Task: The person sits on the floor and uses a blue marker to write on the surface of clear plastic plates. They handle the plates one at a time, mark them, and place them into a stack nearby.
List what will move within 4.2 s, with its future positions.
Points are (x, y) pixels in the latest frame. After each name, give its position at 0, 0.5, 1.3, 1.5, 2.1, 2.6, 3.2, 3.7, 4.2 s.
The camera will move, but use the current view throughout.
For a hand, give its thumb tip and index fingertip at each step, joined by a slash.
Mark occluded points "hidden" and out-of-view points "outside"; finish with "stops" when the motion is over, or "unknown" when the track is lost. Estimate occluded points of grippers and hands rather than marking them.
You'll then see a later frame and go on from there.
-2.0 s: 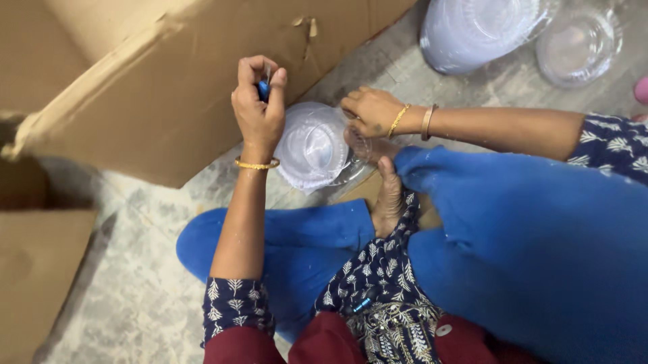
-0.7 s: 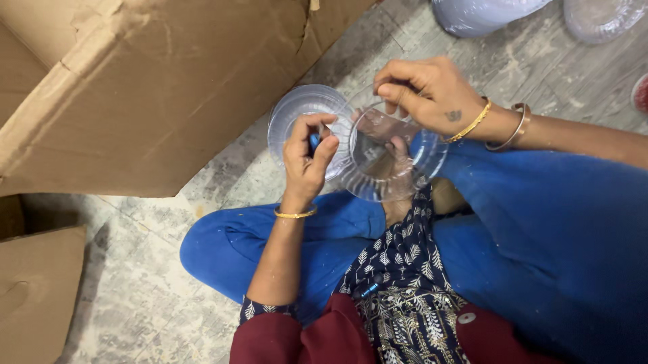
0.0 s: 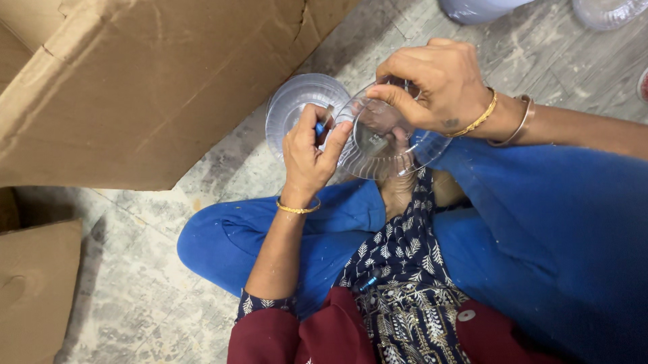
clear plastic plate: (390, 128) (391, 132) (399, 137) (398, 136) (405, 141) (402, 139) (413, 149) (408, 141) (405, 140)
blue marker-like tool: (320, 128) (324, 135) (326, 132) (327, 134) (324, 141) (328, 139) (333, 150) (332, 140) (330, 136)
left hand: (348, 124)/(329, 129) (347, 122)/(331, 133) (356, 129)/(331, 134) (353, 129)/(332, 138) (360, 133)/(340, 137) (361, 128)/(334, 141) (369, 147)/(343, 151) (362, 134)/(338, 143) (359, 130)/(334, 140)
right hand: (369, 96)/(387, 84) (368, 100)/(385, 86) (369, 101)/(386, 90) (369, 103)/(387, 91) (372, 102)/(388, 92) (373, 102)/(390, 91) (376, 108)/(385, 100) (375, 98)/(388, 89) (375, 95)/(391, 87)

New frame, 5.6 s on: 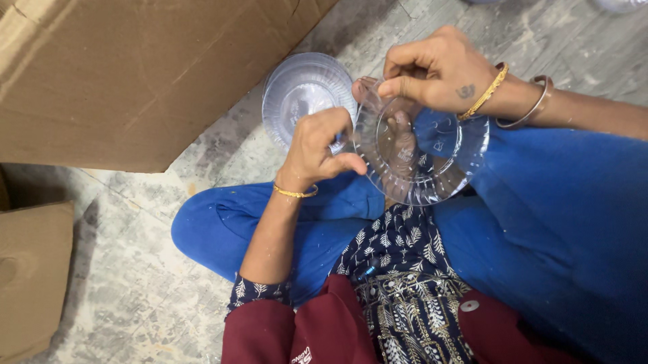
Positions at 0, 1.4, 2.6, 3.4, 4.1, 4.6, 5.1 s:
clear plastic plate: (420, 140) (422, 139) (468, 73) (347, 99) (334, 81) (366, 76) (361, 92)
blue marker-like tool: (332, 139) (333, 130) (366, 74) (279, 113) (261, 107) (278, 110) (275, 112)
left hand: (369, 175)/(342, 136) (372, 170)/(340, 132) (417, 73)/(394, 58) (280, 91)/(290, 86) (262, 83)/(270, 82) (285, 93)/(294, 83) (293, 90)/(300, 95)
right hand: (383, 92)/(390, 88) (387, 90)/(396, 82) (401, 11)/(416, 15) (318, 56)/(339, 46) (346, 27)/(345, 23) (377, 26)/(374, 22) (373, 27)/(367, 39)

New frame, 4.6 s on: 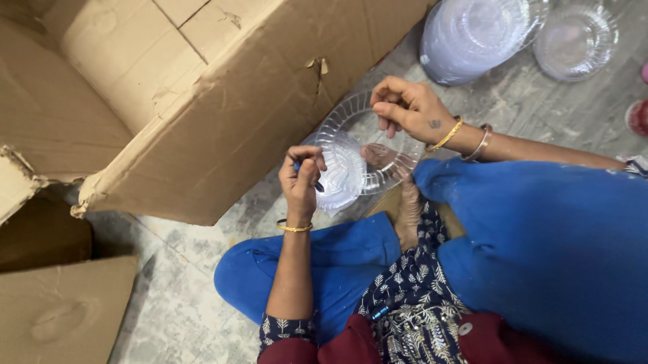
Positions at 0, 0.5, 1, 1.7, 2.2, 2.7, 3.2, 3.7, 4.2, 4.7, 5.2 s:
clear plastic plate: (371, 143) (369, 154) (379, 146) (417, 163) (418, 168) (418, 168) (418, 165) (420, 162) stops
blue marker-like tool: (304, 173) (301, 175) (316, 179) (346, 179) (354, 191) (357, 187) (359, 186) (362, 183) (361, 178) stops
left hand: (309, 159)/(316, 152) (315, 158)/(321, 161) (331, 161)/(332, 162) (385, 211)/(355, 171) (395, 215)/(362, 188) (383, 185)/(366, 179) (379, 179)/(367, 183) (378, 175)/(370, 181) (377, 171)/(367, 178) stops
right hand: (375, 107)/(372, 105) (371, 109)/(369, 117) (375, 102)/(376, 96) (374, 120)/(393, 120) (373, 124)/(393, 125) (374, 126)/(396, 125) (374, 123)/(393, 124) (378, 120)/(396, 122) (379, 117)/(397, 120) stops

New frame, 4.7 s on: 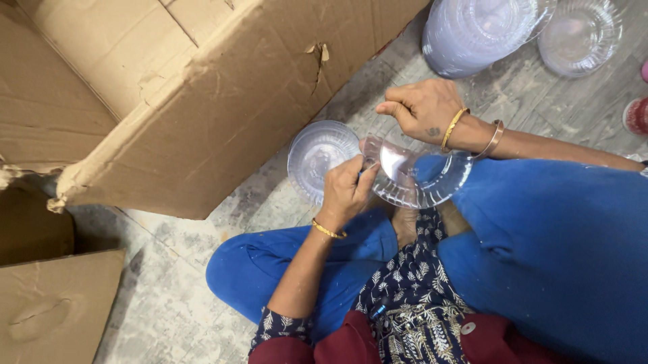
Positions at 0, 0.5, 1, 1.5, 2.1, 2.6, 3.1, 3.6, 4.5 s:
blue marker-like tool: (357, 172) (357, 170) (358, 169) (352, 163) (357, 168) (356, 167) (352, 163) (347, 164) (348, 172)
left hand: (378, 165)/(366, 171) (378, 165)/(367, 170) (379, 164)/(364, 169) (376, 164)/(359, 161) (373, 165)/(365, 170) (371, 162)/(358, 171) stops
right hand: (381, 107)/(396, 111) (380, 105)/(396, 109) (381, 100)/(399, 103) (374, 115)/(395, 113) (373, 120)/(392, 117) (371, 121)/(388, 118) (369, 127)/(388, 121) (366, 127)/(387, 122) (369, 119)/(386, 115)

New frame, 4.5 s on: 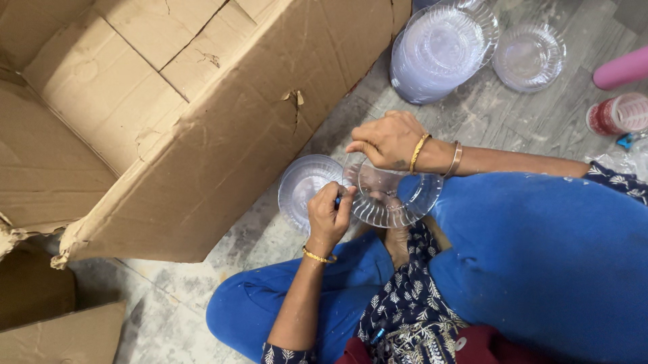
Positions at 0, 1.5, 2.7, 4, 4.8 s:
clear plastic plate: (393, 183) (393, 186) (394, 191) (393, 188) (371, 178)
blue marker-like tool: (337, 200) (342, 191) (342, 196) (341, 197) (320, 198)
left hand: (353, 188)/(343, 198) (358, 184)/(347, 194) (361, 190)/(350, 198) (361, 186)/(346, 196) (332, 181)/(331, 190)
right hand: (350, 149)/(365, 144) (350, 164)/(366, 154) (349, 173)/(364, 160) (344, 160)/(364, 153) (348, 136)/(351, 134)

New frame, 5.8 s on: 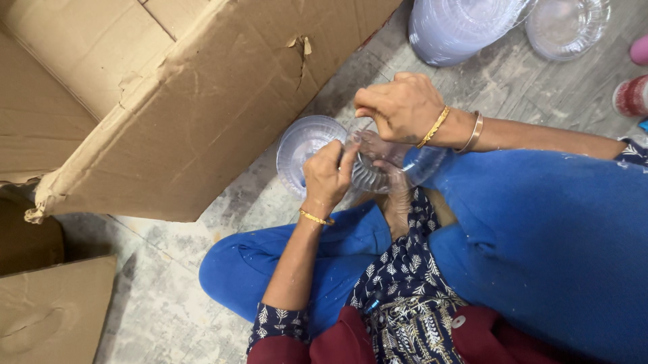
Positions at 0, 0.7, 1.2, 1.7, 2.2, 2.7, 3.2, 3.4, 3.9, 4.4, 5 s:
clear plastic plate: (395, 147) (395, 147) (405, 70) outside (574, 18) stops
blue marker-like tool: (330, 162) (332, 154) (297, 149) (291, 152) (286, 152) (280, 148) (281, 143) (278, 143) (283, 142) (278, 143) (262, 146)
left hand: (356, 146)/(340, 160) (352, 149)/(338, 155) (311, 131)/(307, 142) (307, 134)/(304, 145) (303, 134)/(300, 147) (294, 129)/(292, 142) (295, 120)/(292, 137) (292, 120)/(288, 135) (297, 116)/(289, 131) (291, 109)/(286, 126) (270, 115)/(267, 134)
right hand: (357, 113)/(364, 108) (360, 103)/(368, 101) outside outside outside (373, 73)/(378, 25) (363, 160)/(351, 130) (358, 152)/(353, 121) (356, 121)/(357, 110) (377, 126)/(365, 113) (340, 146)/(331, 122)

